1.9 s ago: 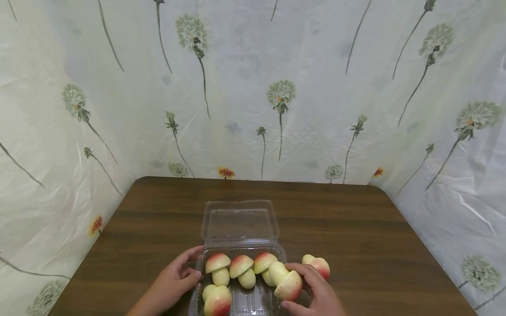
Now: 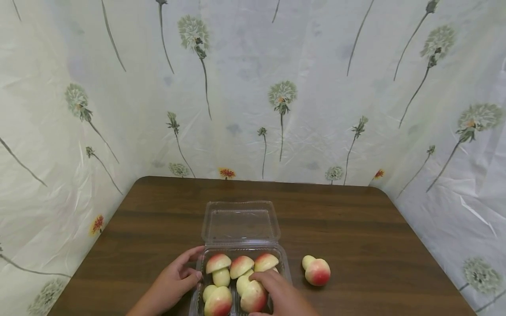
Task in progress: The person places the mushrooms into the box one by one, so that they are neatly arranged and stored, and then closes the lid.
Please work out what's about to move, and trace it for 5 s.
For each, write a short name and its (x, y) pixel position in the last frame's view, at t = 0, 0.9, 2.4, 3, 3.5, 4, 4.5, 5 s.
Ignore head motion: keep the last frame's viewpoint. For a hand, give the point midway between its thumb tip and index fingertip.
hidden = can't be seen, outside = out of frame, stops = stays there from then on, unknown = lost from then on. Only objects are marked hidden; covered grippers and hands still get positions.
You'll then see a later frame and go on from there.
right hand: (258, 291) (257, 291) (255, 293) (260, 282) (280, 268) (293, 261) (308, 258) (316, 255)

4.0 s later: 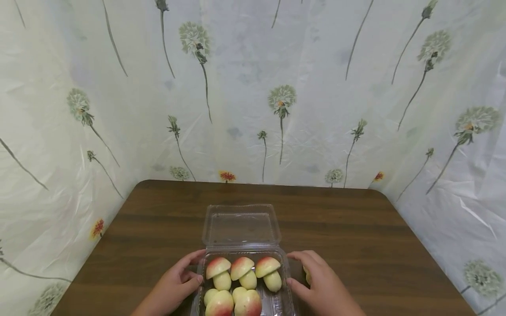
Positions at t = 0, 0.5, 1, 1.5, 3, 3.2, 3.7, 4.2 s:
red-capped toy mushroom: (317, 272) (317, 272) (317, 272) (318, 271) (314, 271) (310, 270) (306, 270) (300, 274)
right hand: (294, 264) (309, 261) (316, 258) (317, 261) (314, 265) (311, 265) (306, 263) (301, 267)

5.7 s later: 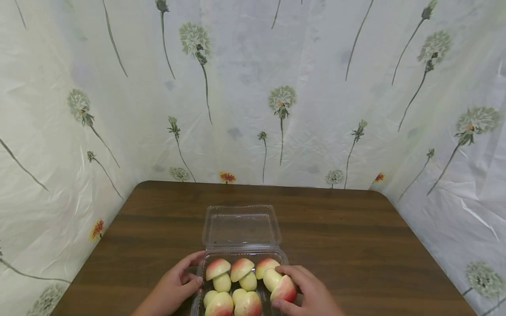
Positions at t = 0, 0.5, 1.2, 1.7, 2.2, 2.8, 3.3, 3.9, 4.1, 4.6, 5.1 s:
red-capped toy mushroom: (281, 287) (275, 292) (270, 295) (270, 297) (270, 300) (271, 299) (274, 302) stops
right hand: (282, 280) (276, 285) (272, 288) (271, 291) (270, 295) (272, 290) (282, 267) (291, 241) (292, 234) (293, 225) (294, 224)

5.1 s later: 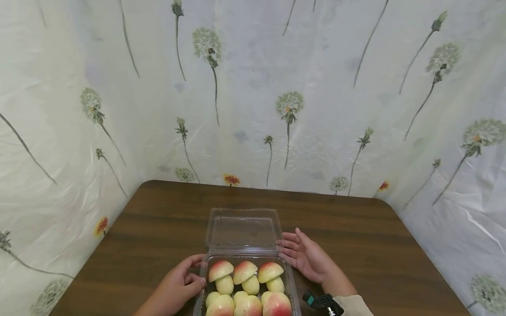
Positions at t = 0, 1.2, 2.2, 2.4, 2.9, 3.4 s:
clear plastic box's hinged lid: (244, 229) (249, 223) (252, 218) (252, 223) (251, 244) (253, 268)
left hand: (217, 263) (217, 273) stops
right hand: (297, 228) (301, 224) (303, 222) (304, 224) (302, 237) (295, 261)

